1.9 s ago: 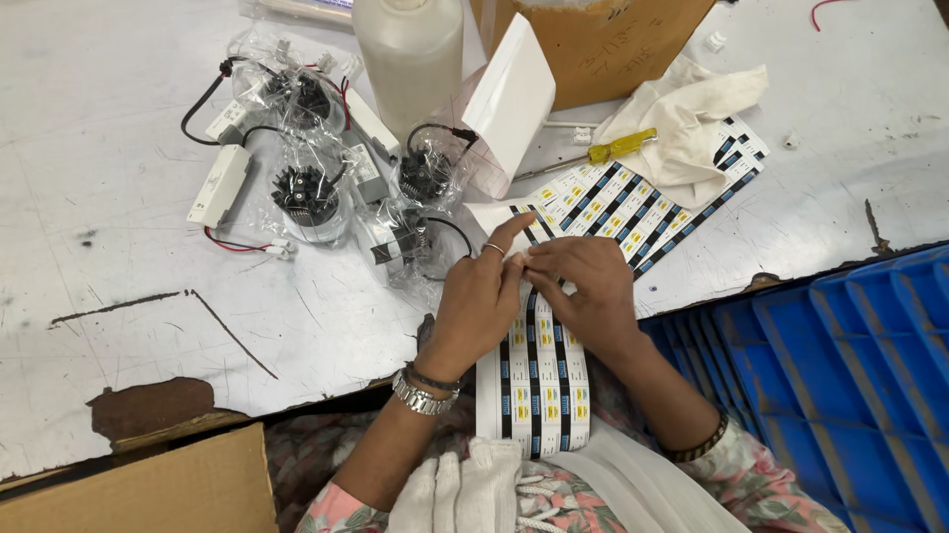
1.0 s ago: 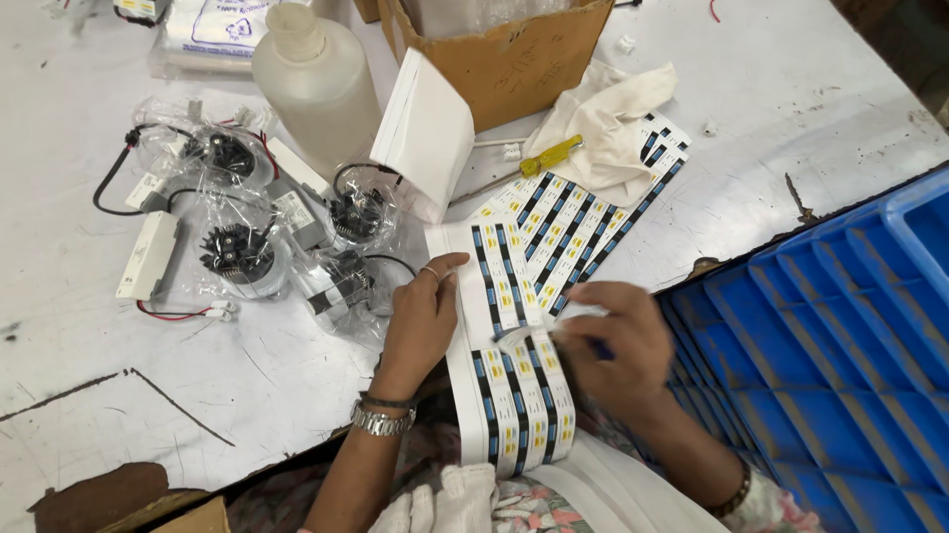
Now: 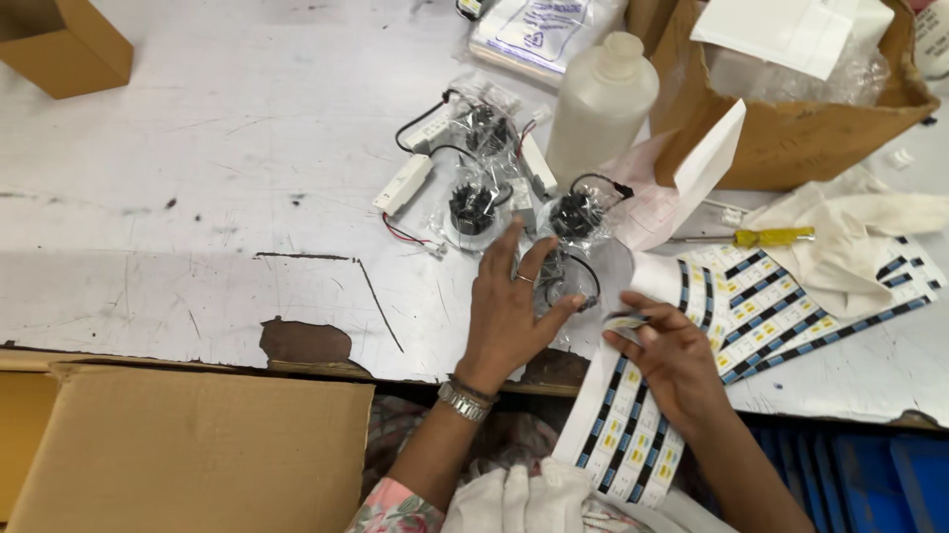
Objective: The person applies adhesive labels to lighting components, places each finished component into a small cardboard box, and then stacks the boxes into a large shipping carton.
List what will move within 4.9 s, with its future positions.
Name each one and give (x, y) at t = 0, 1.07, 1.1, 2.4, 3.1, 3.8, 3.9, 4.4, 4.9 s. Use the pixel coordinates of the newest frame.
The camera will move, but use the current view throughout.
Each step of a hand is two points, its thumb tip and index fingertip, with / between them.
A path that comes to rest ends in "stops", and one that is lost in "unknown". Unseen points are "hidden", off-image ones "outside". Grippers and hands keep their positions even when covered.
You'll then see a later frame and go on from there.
small printed adhesive label: (627, 318) hidden hidden hidden (584, 290) (529, 341) (535, 336) stops
plastic-wrapped LED downlight with grey driver: (546, 272) (509, 274) (508, 274) (503, 302) (492, 291) (494, 290) (497, 290) (508, 287) (510, 288)
left hand: (576, 298)/(549, 243) (495, 328)/(510, 313) (492, 325)/(506, 305) (529, 359)/(535, 342) (528, 351)/(516, 313) (535, 360)/(526, 315) (533, 358)/(524, 320) (541, 356)/(531, 318) (547, 358)/(533, 321)
right hand: (642, 330)/(641, 317) (539, 343)/(588, 280) (540, 344)/(594, 284) (509, 314)/(499, 258) (609, 314)/(604, 295) (551, 327)/(554, 325) (549, 327)/(554, 325) (549, 327)/(555, 325) (540, 332)/(555, 323)

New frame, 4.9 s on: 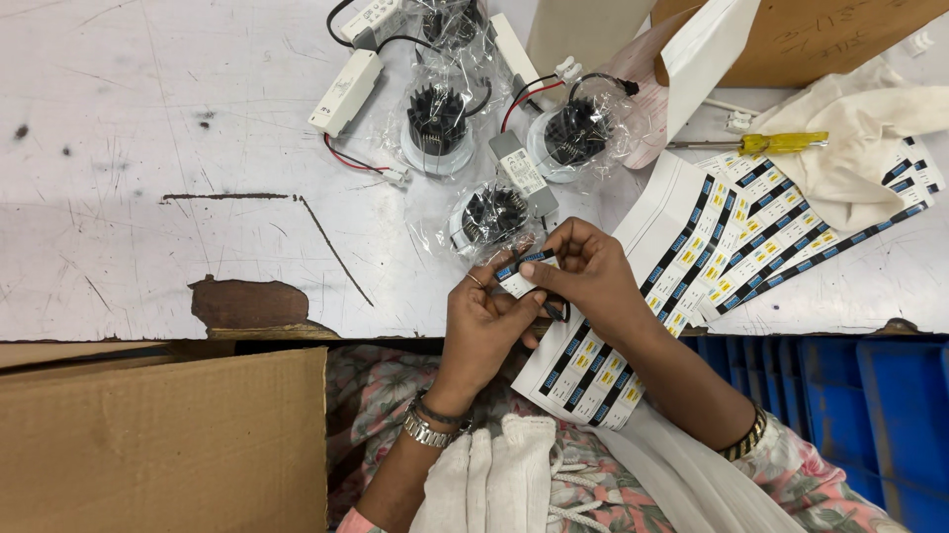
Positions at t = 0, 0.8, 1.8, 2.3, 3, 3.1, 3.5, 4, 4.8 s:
plastic-wrapped LED downlight with grey driver: (491, 218) (484, 228) (456, 234) (444, 240) (431, 250) (427, 249) (420, 259) (417, 266) (385, 261)
left hand: (538, 299)/(518, 255) (536, 298)/(524, 246) (535, 295)/(522, 245) (535, 295)/(518, 260) (513, 289)/(517, 292) (515, 289)/(518, 288) (522, 294)/(523, 284) (507, 295)/(512, 303) (497, 280)/(501, 289)
right hand: (529, 270)/(546, 258) (530, 279)/(555, 278) (516, 276)/(523, 277) (525, 259)/(528, 265) (522, 253)/(520, 259) (519, 259)/(519, 251) (509, 280)/(521, 270) (533, 265)/(532, 270) (545, 244)/(546, 255)

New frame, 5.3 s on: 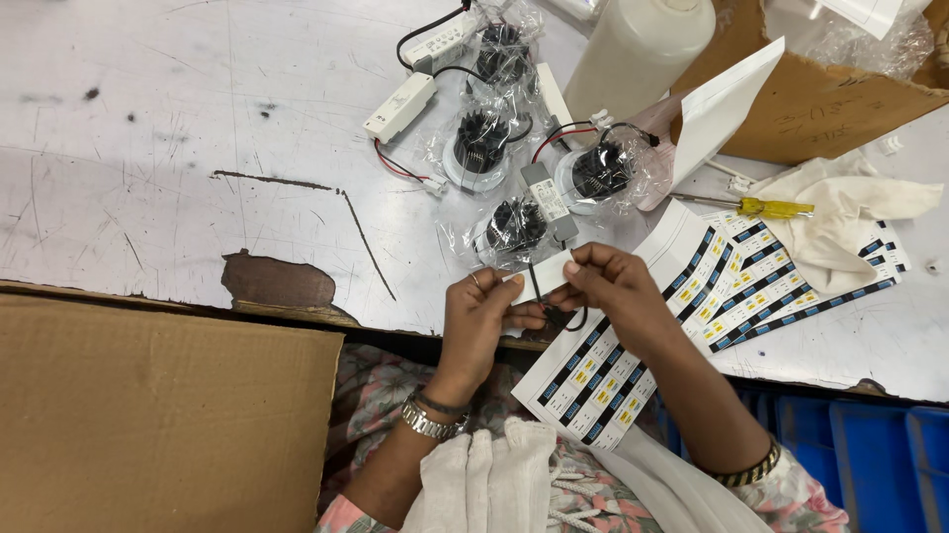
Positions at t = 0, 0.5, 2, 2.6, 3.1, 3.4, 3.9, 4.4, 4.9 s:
small printed adhesive label: (540, 277) (540, 286) (530, 277) (524, 273) (526, 267) (519, 271) stops
left hand: (516, 277)/(530, 283) (516, 282)/(526, 281) (508, 279)/(512, 252) (502, 272)/(510, 255) (502, 267)/(504, 261) (494, 265)/(500, 255) (492, 265)/(496, 250) (488, 267)/(496, 241) (494, 265)/(494, 260)
right hand: (570, 265)/(558, 270) (571, 278)/(560, 279) (557, 269)/(545, 273) (552, 267)/(543, 272) (553, 265)/(537, 274) (546, 267)/(533, 276) (551, 267)/(548, 263) (557, 275)/(548, 253) (541, 272)/(544, 257)

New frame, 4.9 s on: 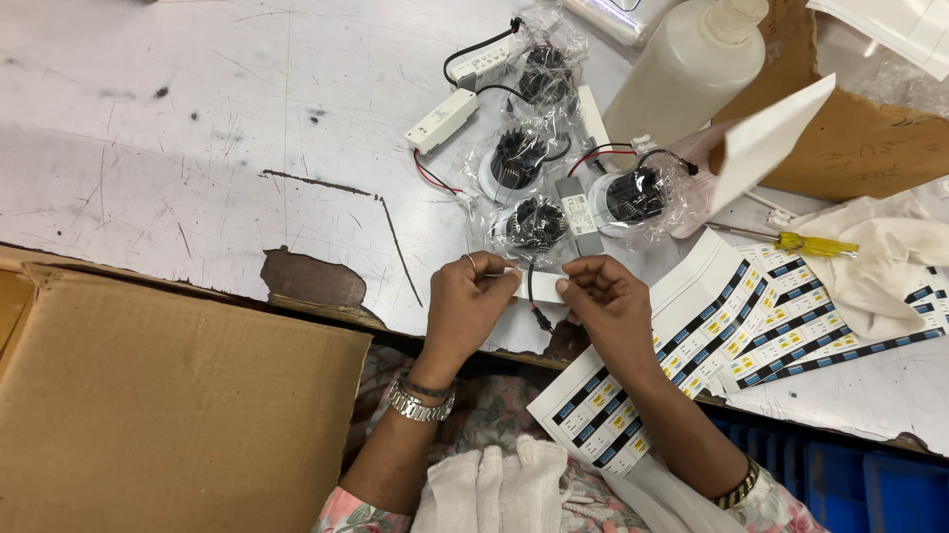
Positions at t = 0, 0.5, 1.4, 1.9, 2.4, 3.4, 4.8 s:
small printed adhesive label: (538, 286) (533, 277) (531, 280) (529, 267) (526, 259) (518, 253) (477, 270)
plastic-wrapped LED downlight with grey driver: (532, 225) (532, 225) (532, 225) (532, 225) (532, 225) (523, 215) (502, 228)
left hand: (515, 274)/(515, 270) (514, 267)/(514, 260) (511, 270)/(508, 280) (514, 254)/(509, 277) (515, 241)/(518, 258) (511, 239)/(517, 254) (464, 273)/(465, 262)
right hand: (561, 285)/(565, 271) (558, 278)/(551, 265) (554, 290)/(548, 275) (552, 268)/(544, 251) (538, 251)/(531, 239) (514, 278)/(526, 220) (505, 259)/(486, 228)

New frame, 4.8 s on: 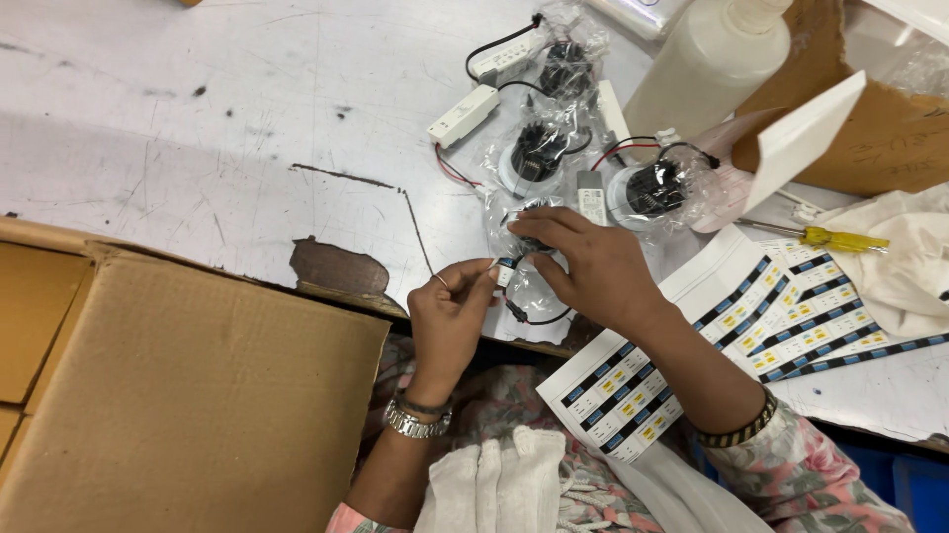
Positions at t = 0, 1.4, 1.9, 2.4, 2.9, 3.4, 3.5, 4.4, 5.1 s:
printed adhesive label sheet: (667, 343) (667, 343) (667, 343) (667, 343) (667, 343) (667, 343) (667, 343) (667, 343) (738, 352)
plastic-wrapped LED downlight with grey driver: (531, 228) (537, 225) (536, 220) (532, 217) (533, 216) (538, 232) (546, 233) outside outside
left hand: (492, 273)/(493, 263) (506, 265)/(501, 252) (505, 264)/(504, 255) (501, 269)/(499, 259) (500, 267)/(495, 266) (576, 278)/(548, 204) (560, 278)/(561, 212) outside (699, 312)/(701, 269)
right hand: (533, 259)/(516, 228) (520, 259)/(509, 244) (520, 256)/(514, 248) (519, 256)/(512, 249) (519, 257)/(508, 252) (648, 251)/(646, 237) (644, 267)/(642, 252) (639, 283)/(633, 269) (817, 328)/(821, 317)

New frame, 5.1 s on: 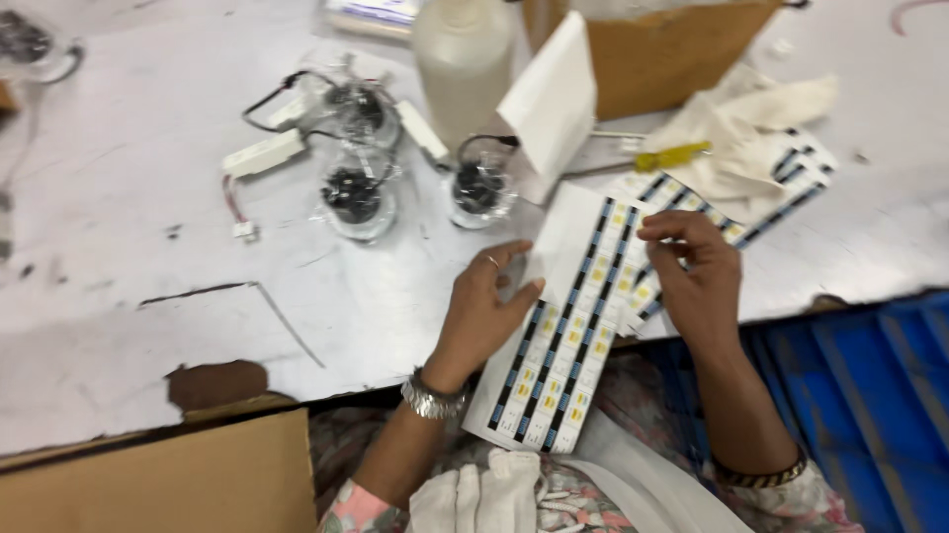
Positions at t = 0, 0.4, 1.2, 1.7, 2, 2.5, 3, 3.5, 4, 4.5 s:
printed adhesive label sheet: (560, 318) (577, 310) (560, 323) (557, 321) (555, 321) (574, 306) (591, 323) (770, 301) (658, 236) (657, 232)
small printed adhesive label: hidden (558, 326) (555, 328) (553, 326) (550, 326) (581, 284) (614, 240) (715, 220) (828, 197) (730, 192)
left hand: (540, 282)/(528, 241) (560, 324)/(534, 245) (541, 314)/(559, 276) (546, 328)/(567, 290) (539, 322)/(560, 290) (535, 297)/(552, 282) (564, 324)/(578, 305) (713, 308)/(736, 296) (609, 171)/(628, 163) (495, 222)/(463, 163)
right hand: (648, 245)/(643, 235) (595, 314)/(595, 299) (559, 339)/(566, 332) (559, 334)/(565, 329) (554, 342)/(564, 327) (598, 334)/(611, 321) (613, 322)/(661, 267) (915, 338)/(866, 349) (705, 280)/(838, 265) (625, 279)/(748, 245)

